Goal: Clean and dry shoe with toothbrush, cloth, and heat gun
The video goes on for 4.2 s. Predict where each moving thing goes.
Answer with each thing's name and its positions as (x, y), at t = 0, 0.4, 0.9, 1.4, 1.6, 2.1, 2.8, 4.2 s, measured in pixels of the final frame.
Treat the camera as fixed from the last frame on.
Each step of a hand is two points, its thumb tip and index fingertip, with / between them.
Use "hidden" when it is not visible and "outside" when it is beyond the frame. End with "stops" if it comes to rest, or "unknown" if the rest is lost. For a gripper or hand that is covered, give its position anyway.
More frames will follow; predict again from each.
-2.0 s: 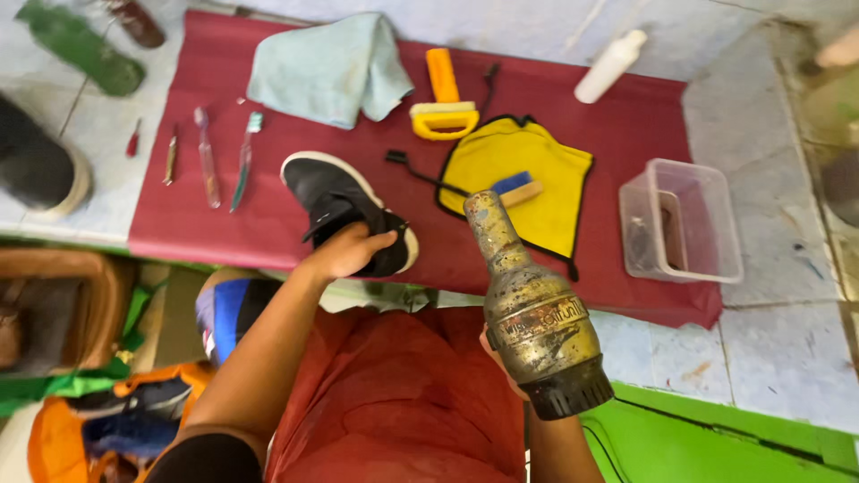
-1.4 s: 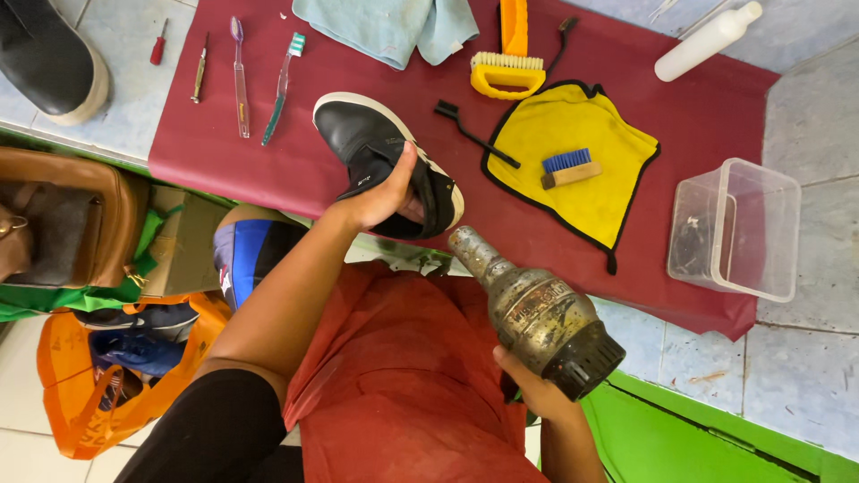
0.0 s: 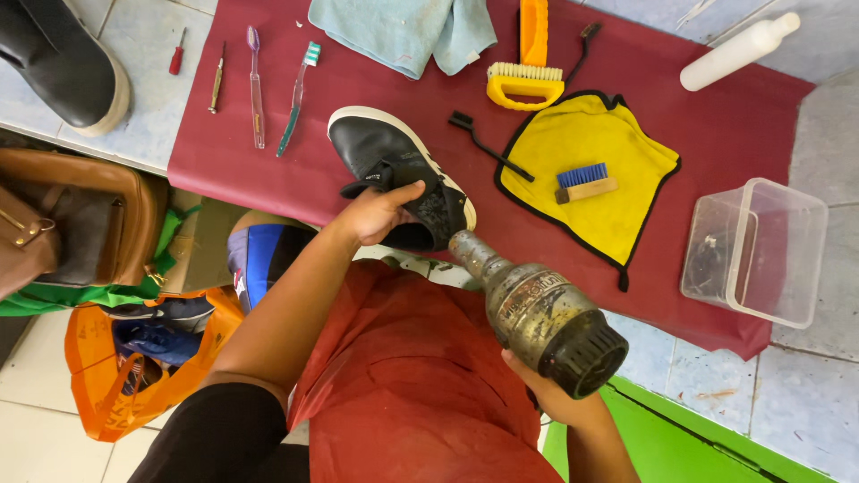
black shoe with white sole: (400, 174) (401, 172) (400, 169) (402, 171) (402, 172) (399, 170) (412, 163) (439, 165)
worn metallic heat gun: (540, 315) (558, 281) (549, 234) (546, 211) (549, 234) (572, 263) (578, 282) (495, 305)
left hand: (423, 192)/(432, 189) (432, 187)/(441, 189) (424, 170)/(438, 182) (428, 171)/(433, 179) (429, 178)/(433, 184) (422, 177)/(440, 190) (430, 205)/(434, 212) (440, 187)/(445, 186)
right hand: (508, 360)/(508, 333) (529, 336)/(549, 365) (530, 300)/(545, 322) (533, 283)/(544, 303) (541, 303)/(554, 319) (554, 325)/(572, 353) (550, 333)/(553, 359) (530, 319)/(533, 318)

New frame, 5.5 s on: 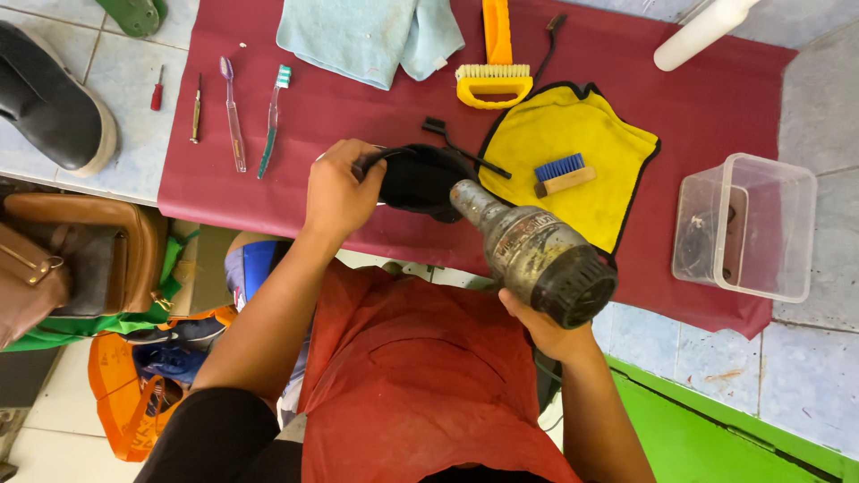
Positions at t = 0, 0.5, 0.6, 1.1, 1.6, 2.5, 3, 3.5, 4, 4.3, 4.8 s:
worn metallic heat gun: (536, 256) (535, 227) (529, 227) (509, 221) (527, 214) (540, 203) (540, 204) (548, 207) (557, 209) (554, 208) (545, 205)
left hand: (384, 173)/(383, 164) (365, 170)/(367, 167) (359, 171)/(367, 146) (370, 145)/(369, 156) (363, 157)/(373, 162) (320, 194)/(314, 175) (329, 191)/(318, 165) (315, 185)/(318, 170) (319, 193)/(316, 169) stops
right hand: (497, 298)/(505, 312) (503, 278)/(499, 272) (497, 274)/(494, 270) (481, 267)/(478, 266) (495, 261)/(492, 258) (519, 260)/(513, 258) (520, 260)/(520, 249) (527, 254)/(526, 249) (535, 260)/(535, 256) (532, 258)/(532, 253) (524, 254)/(523, 252)

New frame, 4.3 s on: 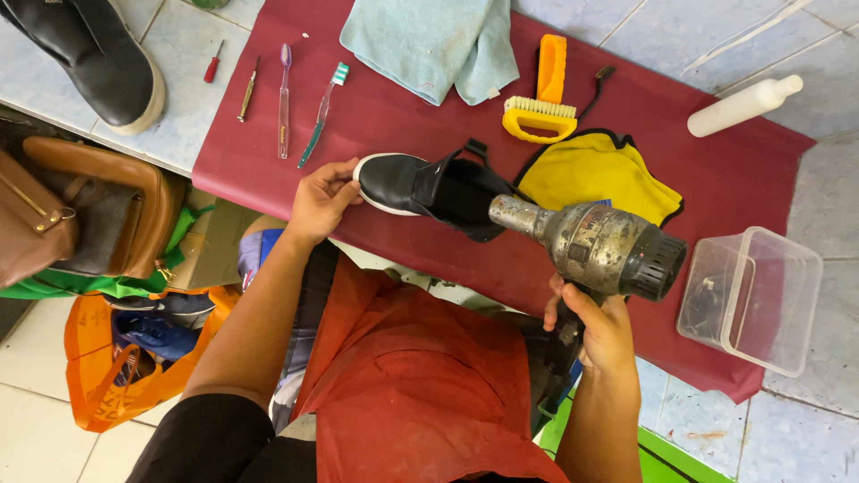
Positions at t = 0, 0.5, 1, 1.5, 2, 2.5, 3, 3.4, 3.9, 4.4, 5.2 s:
black shoe with white sole: (431, 193) (432, 192) (437, 190) (446, 177) (448, 169) (445, 166) (440, 170) (441, 174) (434, 172) (434, 181) (428, 182)
worn metallic heat gun: (596, 247) (589, 243) (596, 235) (633, 204) (614, 285) (597, 288) (566, 301) (563, 315) (564, 314) (523, 312) (510, 307)
left hand: (360, 191)/(360, 167) (360, 191)/(360, 168) (366, 195)/(365, 162) (373, 165)/(378, 144) (373, 152)/(381, 139) (375, 147)/(383, 136) (371, 147)/(370, 127) (400, 165)/(404, 158) (441, 243)/(446, 235) (393, 238)/(388, 199) (401, 259)/(378, 204)
right hand: (567, 292)/(566, 287) (561, 286)/(558, 284) (573, 280)/(565, 281) (605, 252)/(596, 258) (557, 312)/(557, 322) (552, 317)/(539, 333) (528, 333)/(522, 341) (523, 348)/(521, 356) (527, 347)/(522, 359) (503, 347)/(491, 328) (492, 337)/(482, 325)

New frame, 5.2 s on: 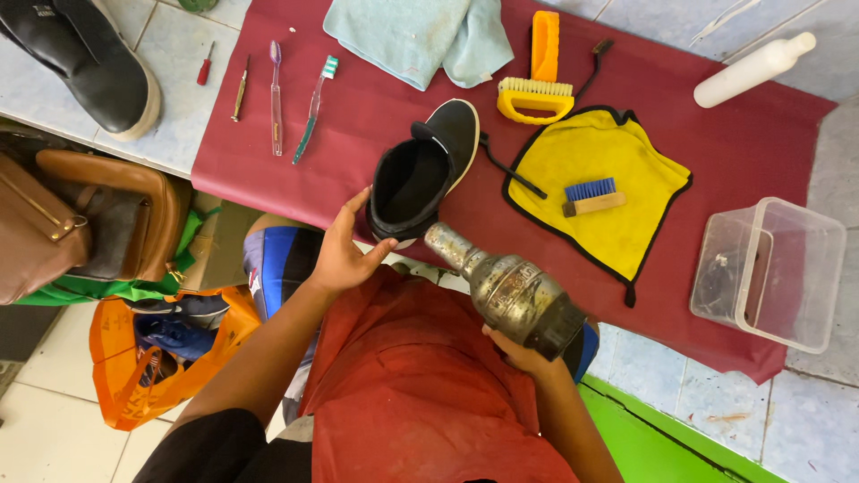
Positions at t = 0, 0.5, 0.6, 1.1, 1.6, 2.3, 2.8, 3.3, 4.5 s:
worn metallic heat gun: (511, 294) (521, 303) (525, 302) (512, 278) (527, 266) (524, 271) (510, 279) (506, 273) (491, 281)
left hand: (395, 250)/(369, 196) (409, 260)/(385, 218) (419, 267)/(396, 228) (383, 307)/(384, 280) (332, 308)/(327, 278) (309, 255)/(313, 234) stops
right hand: (493, 324)/(485, 314) (523, 321)/(505, 295) (516, 338)/(516, 299) (495, 342)/(484, 336) (499, 323)/(498, 341) (486, 318)/(486, 337) (489, 339)/(471, 320) (485, 336)/(491, 314) (468, 334)/(466, 311)

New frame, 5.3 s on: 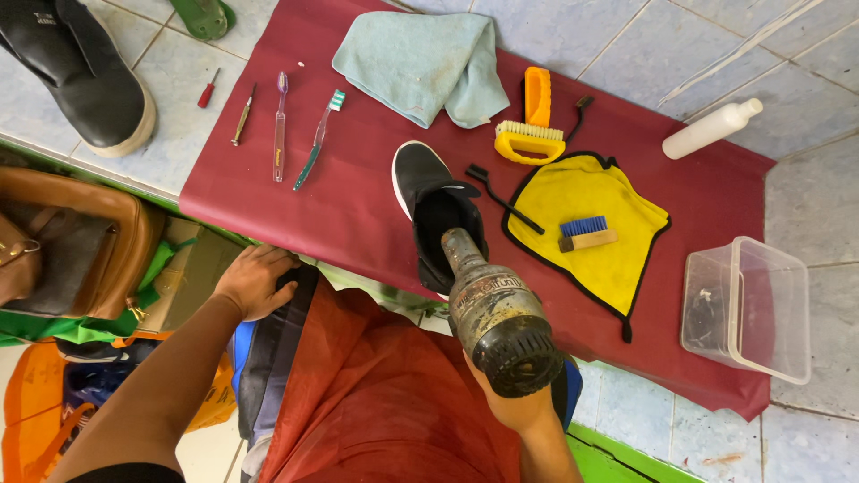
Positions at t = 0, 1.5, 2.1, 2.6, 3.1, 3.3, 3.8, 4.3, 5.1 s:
worn metallic heat gun: (494, 310) (499, 313) (496, 312) (520, 302) (506, 308) (506, 306) (497, 305) stops
right hand: (469, 360)/(471, 330) (481, 377)/(479, 354) (479, 377)/(487, 358) (477, 349)/(495, 331) (477, 359)/(499, 314) (487, 368)/(469, 351) (465, 357)/(467, 335) stops

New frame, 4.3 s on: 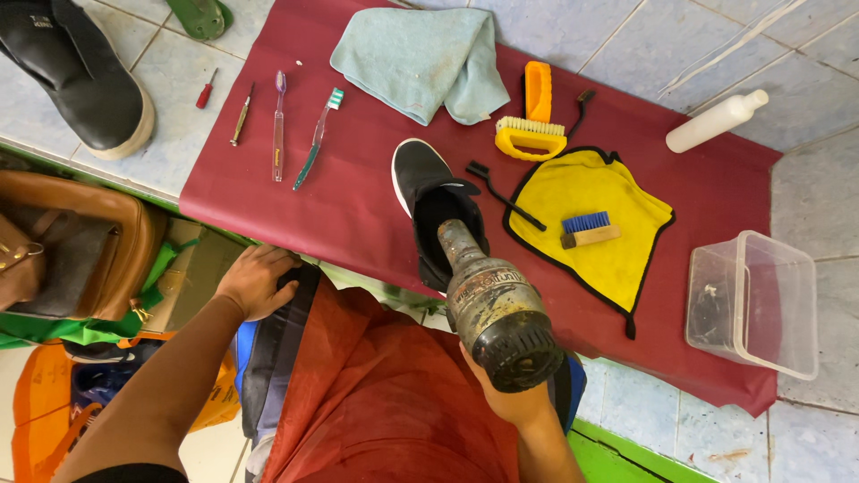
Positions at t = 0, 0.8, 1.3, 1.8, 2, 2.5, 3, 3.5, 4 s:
worn metallic heat gun: (495, 303) (497, 305) (540, 286) (559, 239) (546, 224) (542, 219) (557, 230) (562, 232) (565, 230)
right hand: (465, 358)/(466, 333) (466, 359)/(468, 337) (518, 349)/(530, 364) (554, 316)/(585, 354) (539, 300)/(563, 332) (535, 292)/(554, 324) (554, 305)/(575, 323) (557, 307)/(592, 332) (562, 307)/(596, 331)

